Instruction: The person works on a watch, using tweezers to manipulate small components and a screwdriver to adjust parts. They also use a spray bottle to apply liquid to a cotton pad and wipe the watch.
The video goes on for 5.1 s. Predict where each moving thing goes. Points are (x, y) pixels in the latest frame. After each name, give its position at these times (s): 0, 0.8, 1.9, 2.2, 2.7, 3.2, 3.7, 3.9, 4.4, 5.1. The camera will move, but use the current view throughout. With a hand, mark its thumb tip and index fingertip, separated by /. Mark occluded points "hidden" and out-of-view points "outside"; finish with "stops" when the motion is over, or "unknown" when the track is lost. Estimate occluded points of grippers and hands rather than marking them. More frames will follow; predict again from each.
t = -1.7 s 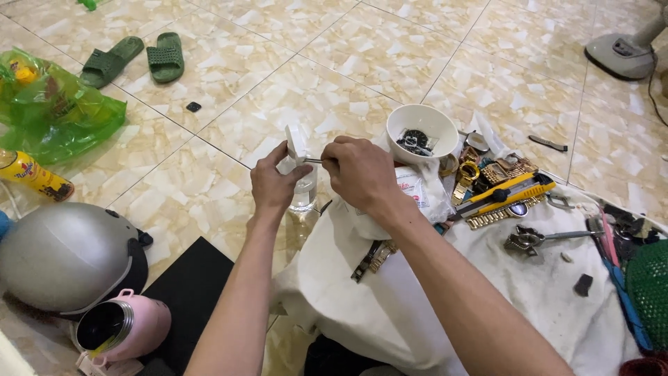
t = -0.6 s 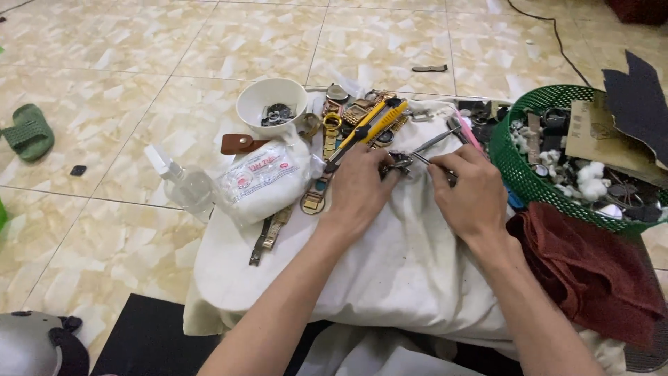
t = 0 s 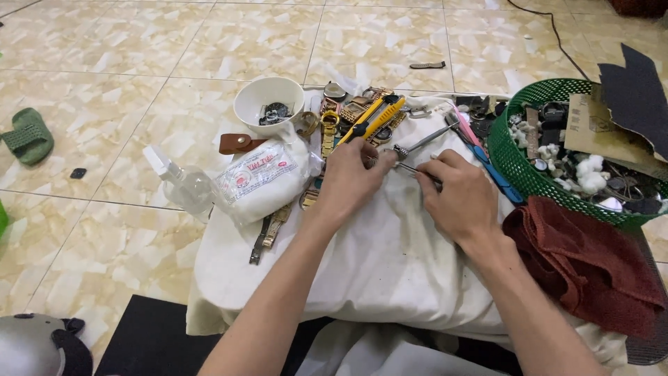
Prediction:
right hand: (419, 176)/(418, 171) (403, 168)/(402, 162) (413, 164)/(413, 156) (408, 166)/(407, 160) (406, 167)/(404, 160) (408, 168)/(408, 161) (411, 172)/(408, 165) (408, 166)/(406, 161) (424, 170)/(421, 163) (425, 169)/(422, 165)

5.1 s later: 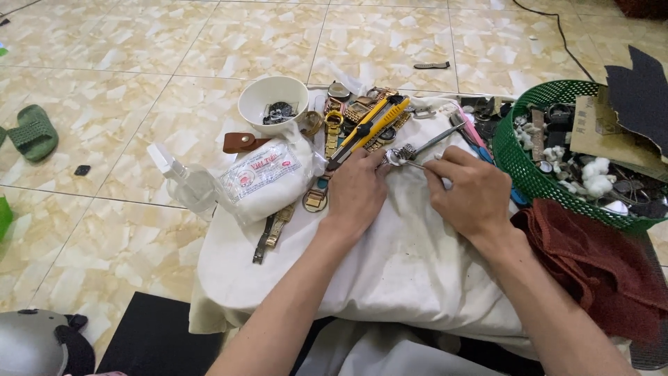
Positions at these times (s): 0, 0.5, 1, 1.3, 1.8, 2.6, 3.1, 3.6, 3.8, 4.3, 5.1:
silver metal wristwatch: (397, 156) (396, 156) (397, 157) (396, 157) (397, 156) (397, 156) (399, 158) (399, 157) (399, 156) (406, 148) (411, 151)
steel tweezers: (420, 166) (412, 166) (410, 161) (418, 158) (416, 161) (412, 164) (414, 160) (416, 159) (416, 160) (454, 148) (458, 132)
left hand: (386, 168)/(385, 157) (387, 168)/(386, 158) (387, 171)/(385, 156) (386, 169)/(386, 154) (385, 169)/(386, 154) (386, 169)/(385, 155) (387, 169)/(386, 155) (386, 171)/(385, 154) (389, 169)/(385, 153) (394, 151)/(392, 144) (400, 154)/(400, 144)
right hand: (429, 170)/(427, 165) (418, 169)/(415, 164) (413, 163)/(411, 157) (422, 161)/(421, 155) (420, 165)/(419, 160) (414, 167)/(413, 162) (416, 161)/(415, 155) (419, 161)/(417, 158) (422, 164)/(421, 161) (455, 148)/(455, 143) (462, 143)/(463, 142)

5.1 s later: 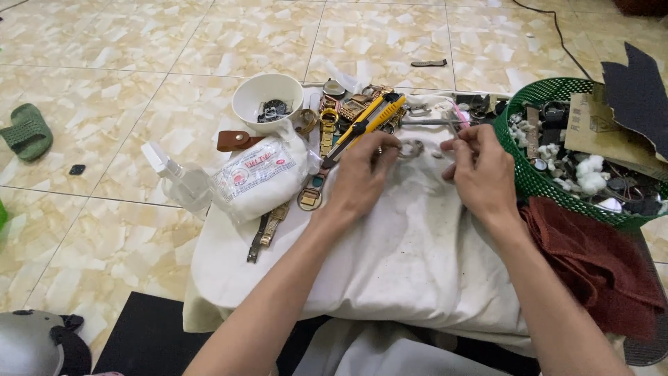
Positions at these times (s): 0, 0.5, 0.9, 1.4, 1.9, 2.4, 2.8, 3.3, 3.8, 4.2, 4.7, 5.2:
silver metal wristwatch: (407, 149) (400, 135) (391, 138) (376, 145) (371, 144) (370, 143) (367, 145) stops
steel tweezers: (454, 129) (441, 136) (411, 150) (394, 132) (388, 138) (387, 135) (381, 133) (385, 134) (384, 136) (379, 134) (380, 134) (378, 139)
blue toothbrush: (501, 177) (501, 177) (501, 177) (474, 151) (476, 137) (448, 150) (444, 178) (441, 205) (456, 208) (424, 199) (443, 156) (447, 151)
left hand: (396, 152)/(396, 143) (384, 136)/(392, 137) (409, 163)/(393, 137) (397, 154)/(393, 126) (390, 151)/(387, 124) (390, 150)/(386, 125) (387, 148)/(382, 123) stops
right hand: (457, 141)/(459, 140) (443, 142)/(442, 143) (414, 140)/(411, 140) (479, 161)/(474, 150) (481, 158)/(488, 143) (467, 160)/(468, 152) (463, 196)/(460, 187) (459, 227)/(458, 218) (469, 227)/(474, 219) (448, 219)/(447, 214) (453, 178)/(461, 171) (462, 171)/(468, 167)

